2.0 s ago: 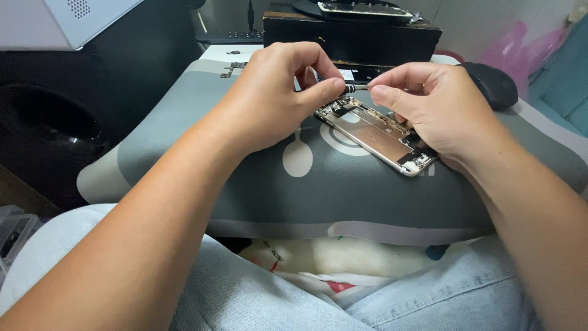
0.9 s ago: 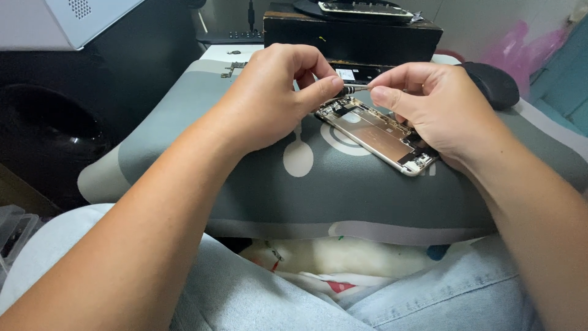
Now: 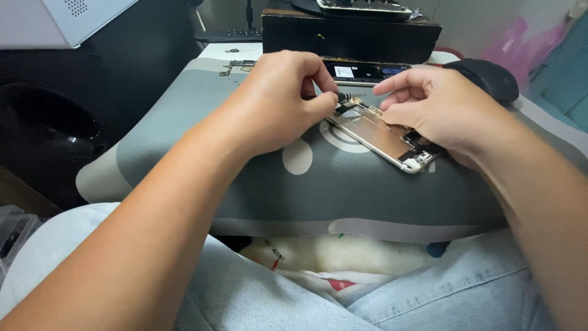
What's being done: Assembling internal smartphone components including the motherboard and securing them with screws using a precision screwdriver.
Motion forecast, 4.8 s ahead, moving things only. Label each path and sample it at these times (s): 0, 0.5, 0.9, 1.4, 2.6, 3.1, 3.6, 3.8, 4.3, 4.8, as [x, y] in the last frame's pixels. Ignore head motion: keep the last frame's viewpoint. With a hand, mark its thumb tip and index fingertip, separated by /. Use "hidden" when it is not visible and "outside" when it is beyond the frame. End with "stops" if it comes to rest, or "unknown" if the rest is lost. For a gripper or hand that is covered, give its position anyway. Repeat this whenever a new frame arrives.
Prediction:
black precision screwdriver: [340, 97] [326, 106] [327, 106] [330, 104] [356, 108] hidden hidden hidden hidden hidden
left hand: [328, 99]/[330, 107] [336, 104]/[339, 114] [338, 104]/[339, 114] [349, 107]/[339, 111] [348, 98]/[336, 120] [349, 94]/[334, 121] [351, 100]/[349, 111] [342, 73]/[346, 79] [184, 23]/outside [189, 44]/[225, 29]
right hand: [384, 118]/[374, 98] [386, 118]/[376, 96] [385, 116]/[374, 97] [385, 116]/[374, 97] [386, 115]/[375, 98] [382, 110]/[370, 101] [376, 104]/[365, 107] [378, 104]/[364, 107] outside/[332, 0] [270, 66]/[270, 67]

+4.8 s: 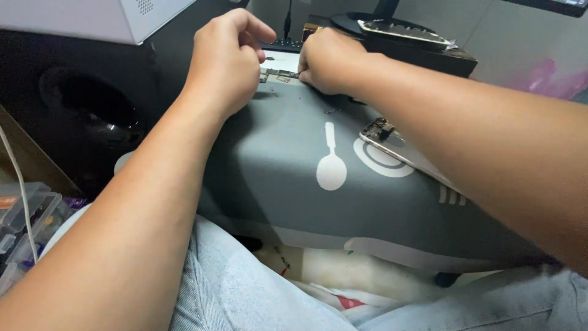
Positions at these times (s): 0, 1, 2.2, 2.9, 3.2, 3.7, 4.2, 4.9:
rose gold phone housing: [404, 149] [432, 159] [423, 157] [405, 172] stops
narrow phone motherboard: [284, 74] [505, 115] [452, 133] [436, 133] stops
small metal bracket: hidden hidden hidden hidden [410, 53] [404, 63] [401, 83] [359, 142]
left hand: [237, 51]/[273, 41] [386, 156]/[366, 137] [269, 84]/[270, 87] [388, 59]/[392, 62] [408, 46]/[416, 54] [395, 68]/[376, 88] [396, 80]/[375, 100] [295, 25]/[309, 31]
right hand: [305, 79]/[304, 79] [509, 154]/[493, 166] [417, 135]/[424, 129] [390, 100]/[390, 92] [404, 57]/[393, 67] [407, 63]/[400, 66] [404, 83]/[406, 92] [366, 140]/[371, 151]

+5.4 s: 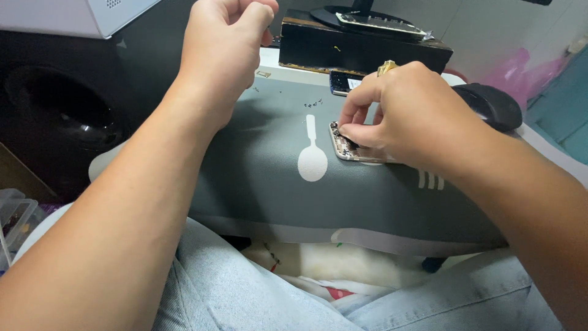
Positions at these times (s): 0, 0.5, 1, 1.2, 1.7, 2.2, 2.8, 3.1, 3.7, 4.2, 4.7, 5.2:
black precision screwdriver: hidden hidden hidden hidden hidden hidden hidden [219, 22] [212, 38] [281, 40] [310, 62] [311, 62]
rose gold phone housing: [377, 153] [377, 153] [377, 153] [377, 153] [377, 153] [387, 151] [394, 142] [389, 137] [378, 143] stops
left hand: [263, 14]/[279, 13] [266, 21]/[282, 18] [268, 16]/[281, 19] [265, 24]/[282, 18] [269, 21]/[279, 27] [266, 25]/[282, 22] [255, 12]/[247, 9] outside [217, 20]/[222, 35] [278, 14]/[262, 13] [313, 42]/[296, 28] [315, 45]/[298, 30]
right hand: [349, 128]/[349, 136] [347, 128]/[347, 136] [345, 131]/[344, 136] [343, 133]/[344, 136] [354, 131]/[346, 133] [344, 152]/[334, 140] [353, 147]/[354, 120] [341, 144]/[340, 117] [338, 109]/[338, 115] [347, 105]/[349, 103] [350, 104]/[359, 109] [352, 106]/[360, 112]

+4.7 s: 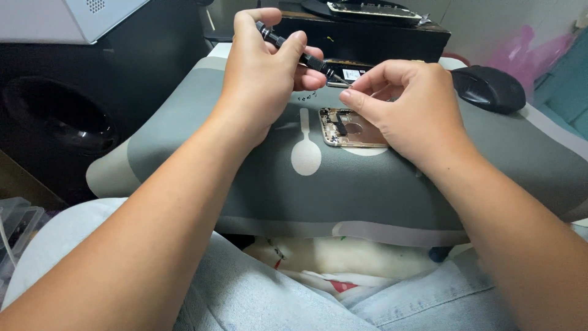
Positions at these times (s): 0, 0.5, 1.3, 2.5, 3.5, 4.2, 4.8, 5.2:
black precision screwdriver: [298, 54] [299, 54] [300, 53] [312, 51] [336, 53] [341, 50] [335, 52] [272, 45]
left hand: [299, 33]/[282, 20] [301, 37]/[284, 22] [303, 37]/[287, 20] [331, 37]/[318, 24] [344, 25]/outside [354, 32]/[343, 25] [348, 36]/[327, 40] unknown
right hand: [341, 95]/[351, 100] [343, 97]/[352, 102] [342, 99]/[349, 102] [337, 140]/[328, 130] [336, 139]/[329, 127] [338, 139]/[329, 128] [337, 137]/[330, 127] [332, 139]/[331, 130]

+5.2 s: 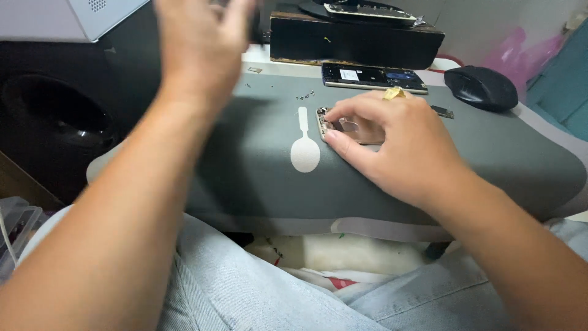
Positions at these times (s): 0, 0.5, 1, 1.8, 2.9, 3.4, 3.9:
black precision screwdriver: [271, 45] [215, 38] [273, 33] [293, 46] [297, 50] [298, 49] [227, 37]
rose gold phone housing: [367, 130] [349, 119] [353, 126] stops
right hand: [330, 136]/[329, 128] [307, 134]/[313, 112] [331, 98]/[332, 91] [332, 98]/[340, 101] [331, 100]/[343, 103] [328, 106]/[341, 96] [329, 106]/[337, 93]

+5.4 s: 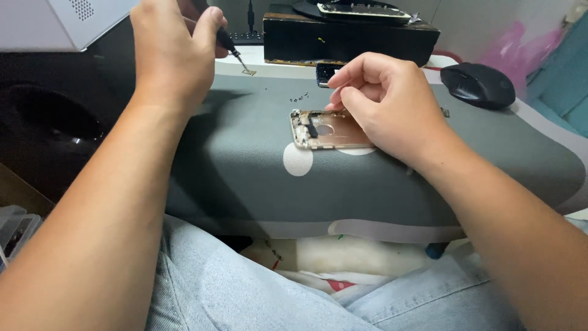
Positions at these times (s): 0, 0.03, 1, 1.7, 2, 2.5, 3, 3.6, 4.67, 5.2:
black precision screwdriver: [220, 33] [221, 33] [324, 55] [328, 57] [336, 60] [343, 59] stops
left hand: [218, 9]/[219, 21] [218, 10]/[221, 20] [323, 42]/[318, 30] [325, 49]/[323, 31] [340, 41]/[325, 43] [341, 33]/[335, 48] [357, 34]/[347, 48] [354, 32]/[351, 46] [357, 35]/[335, 49] [346, 42]/[343, 55]
right hand: [349, 92]/[333, 93] [348, 91]/[333, 93] [334, 132]/[349, 120] [333, 132]/[346, 122] [333, 132]/[343, 121] [333, 132]/[342, 121] [333, 132]/[342, 119] [334, 131]/[343, 120] [336, 130]/[339, 119] [338, 128]/[344, 124]

